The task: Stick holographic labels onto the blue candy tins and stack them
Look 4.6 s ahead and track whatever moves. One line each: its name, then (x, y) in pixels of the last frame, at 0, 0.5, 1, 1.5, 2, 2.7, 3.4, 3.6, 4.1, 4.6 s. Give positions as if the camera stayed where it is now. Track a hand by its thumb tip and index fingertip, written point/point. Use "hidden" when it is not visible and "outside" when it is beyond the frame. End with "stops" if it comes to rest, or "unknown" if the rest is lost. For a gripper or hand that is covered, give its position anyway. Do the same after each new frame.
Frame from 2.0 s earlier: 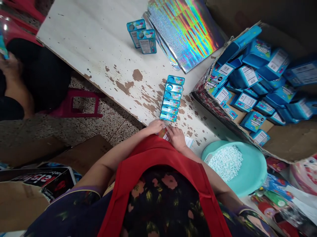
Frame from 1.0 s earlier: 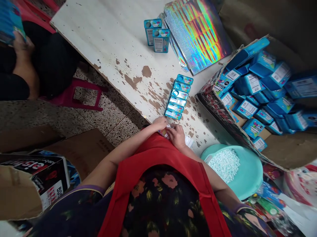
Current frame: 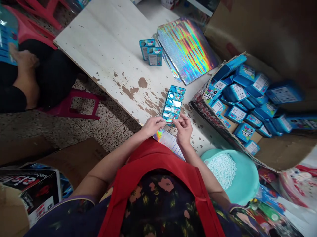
holographic label sheet: (169, 142) (169, 142) (169, 142) (169, 142) (169, 142) (166, 141) (179, 144) (168, 143) (170, 142) (170, 142)
holographic label strip: (170, 121) (173, 110) (172, 101) (172, 101) (173, 102) (173, 102) (173, 102) (173, 102) hidden hidden
holographic label strip: hidden hidden hidden hidden hidden hidden (161, 132) (164, 134) (172, 102) (174, 95)
left hand: (166, 124)/(165, 126) (164, 110)/(164, 113) (164, 101)/(167, 99) (164, 101)/(165, 100) (160, 108)/(161, 111) (160, 130)/(160, 133) (159, 128)/(159, 131) (158, 125)/(160, 126) (165, 102)/(168, 100) (167, 96)/(167, 95)
right hand: (174, 120)/(179, 115) (180, 108)/(178, 107) (174, 103)/(174, 108) (175, 101)/(180, 101) unknown

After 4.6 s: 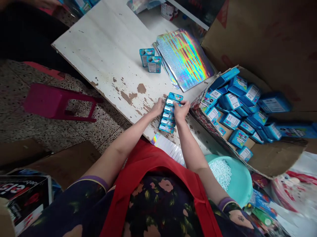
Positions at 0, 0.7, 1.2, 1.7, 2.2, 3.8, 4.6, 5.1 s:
row of blue candy tins: (170, 113) (170, 113) (170, 113) (170, 113) (170, 113) (169, 115) (109, 42) (110, 41)
holographic label sheet: (168, 148) (162, 145) (162, 146) (176, 150) (176, 151) (167, 146) (167, 146) (168, 151)
left hand: (165, 103)/(164, 102) (156, 135)/(158, 134) (156, 134)/(157, 136) (155, 133)/(156, 136) (155, 131)/(155, 134) (165, 109)/(170, 108) (99, 41)/(94, 43) (164, 146)/(166, 141)
right hand: (175, 102)/(180, 101) (163, 138)/(162, 137) (163, 137)/(162, 138) (157, 142)/(156, 135) (153, 144)/(153, 145) unknown

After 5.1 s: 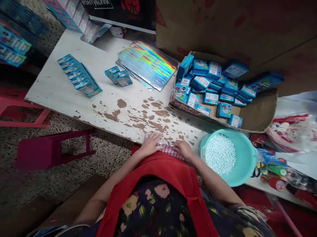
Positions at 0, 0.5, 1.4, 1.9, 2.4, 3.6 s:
holographic label sheet: (167, 149) (141, 128) (127, 95) (138, 79) (146, 66) (146, 66)
left hand: (162, 145)/(162, 140) (117, 127)/(118, 123) (76, 81)/(66, 73) unknown
right hand: (171, 147)/(173, 150) (164, 133)/(159, 132) (152, 112)/(155, 110) unknown

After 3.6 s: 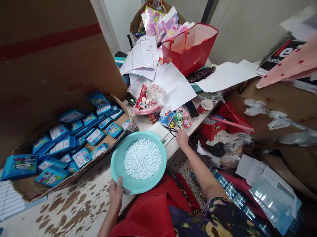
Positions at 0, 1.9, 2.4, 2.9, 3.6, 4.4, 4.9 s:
teal basin of white candies: (139, 162) (142, 161) (140, 164) (140, 173) stops
white paper sheet: (173, 87) (173, 87) (158, 103) (132, 131) (114, 166) (67, 165) (116, 151)
left hand: (120, 177)/(120, 183) (122, 176)/(122, 178) (123, 176)/(123, 177) (109, 187)/(104, 184) (125, 185)/(131, 177) (81, 170)/(90, 173) (168, 176)/(170, 181)

